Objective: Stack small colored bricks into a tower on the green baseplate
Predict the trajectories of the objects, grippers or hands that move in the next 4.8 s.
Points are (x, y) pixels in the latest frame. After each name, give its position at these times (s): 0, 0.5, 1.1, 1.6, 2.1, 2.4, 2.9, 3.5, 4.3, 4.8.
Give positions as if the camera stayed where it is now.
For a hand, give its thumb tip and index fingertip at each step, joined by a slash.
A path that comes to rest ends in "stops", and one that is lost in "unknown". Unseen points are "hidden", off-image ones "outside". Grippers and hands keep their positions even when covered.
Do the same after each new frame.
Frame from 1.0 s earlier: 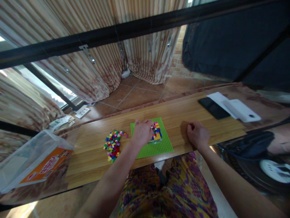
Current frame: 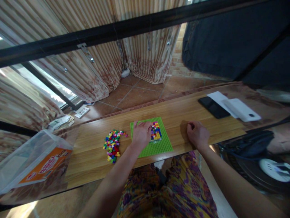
small pink brick: (126, 136) (126, 136) (126, 136) (126, 136) (127, 137) (126, 137) (128, 137) (129, 137) (133, 133) (136, 131)
left hand: (150, 128)/(153, 128) (150, 130)/(155, 129) (150, 132)/(154, 128) (120, 137)/(124, 134) (125, 136)/(127, 137) (127, 136)/(129, 138) (129, 137)/(131, 138) (130, 138)/(132, 139) (133, 133)/(135, 135) (137, 131)/(139, 133)

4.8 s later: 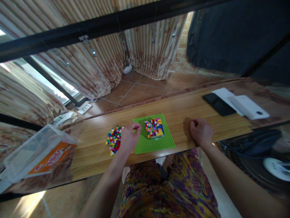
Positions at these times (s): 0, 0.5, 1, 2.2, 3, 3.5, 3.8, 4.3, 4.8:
small pink brick: (139, 127) (147, 124) (153, 123) hidden hidden hidden hidden hidden hidden
small red brick: (127, 129) (127, 129) (127, 129) (127, 129) (127, 129) (127, 129) (126, 130) (126, 130) (134, 126)
left hand: (139, 127)/(141, 129) (147, 125)/(150, 126) (153, 122)/(155, 124) (152, 121)/(154, 122) (151, 120)/(154, 122) (148, 123)/(152, 123) (130, 127)/(132, 125) (125, 131)/(128, 131) (135, 128)/(136, 128)

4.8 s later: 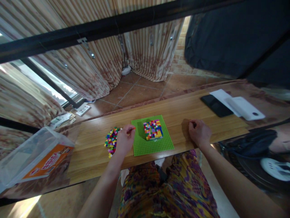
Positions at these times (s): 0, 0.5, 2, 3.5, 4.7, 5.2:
small red brick: (133, 128) (147, 125) (151, 122) hidden hidden hidden
left hand: (134, 130)/(135, 130) (146, 127)/(149, 126) (150, 123)/(152, 121) (115, 163)/(112, 158) (118, 151)/(118, 145) (120, 152)/(121, 152)

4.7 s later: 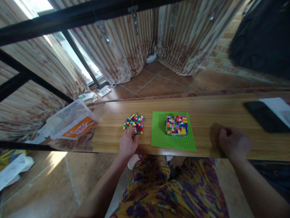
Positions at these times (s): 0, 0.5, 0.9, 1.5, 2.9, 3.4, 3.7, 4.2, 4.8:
left hand: (135, 136)/(136, 130) (138, 137)/(138, 137) (138, 137)/(140, 137) (138, 135)/(141, 137) (137, 129)/(140, 126) (136, 129)/(138, 128) (134, 129)/(136, 126) (138, 127)/(136, 126) (139, 127)/(136, 128)

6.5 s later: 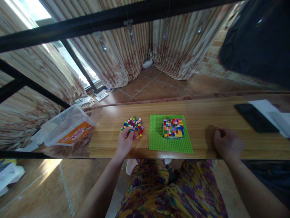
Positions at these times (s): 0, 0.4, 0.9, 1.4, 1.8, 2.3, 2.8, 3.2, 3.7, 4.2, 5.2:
small green brick: (131, 131) (134, 129) (134, 126) (167, 125) (174, 124) hidden hidden hidden hidden hidden hidden
left hand: (136, 131)/(135, 132) (139, 131)/(138, 133) (138, 127)/(136, 130) (168, 127)/(169, 127) (173, 127)/(175, 127) (173, 124)/(171, 127) (175, 123)/(173, 126) (174, 123)/(173, 127) (173, 122)/(172, 126) (169, 124)/(171, 128) (123, 126)/(124, 124)

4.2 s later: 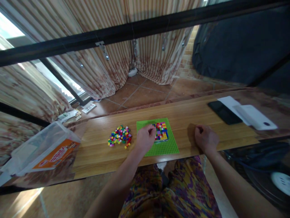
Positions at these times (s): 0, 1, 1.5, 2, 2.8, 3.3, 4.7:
small purple brick: hidden hidden (112, 135) (116, 133) (122, 136) (130, 133) (156, 128)
left hand: (154, 130)/(157, 133) (111, 138)/(112, 135) (114, 136)/(116, 136) (119, 134)/(118, 132) (123, 139)/(125, 138) (130, 134)/(133, 133) (155, 131)/(157, 131)

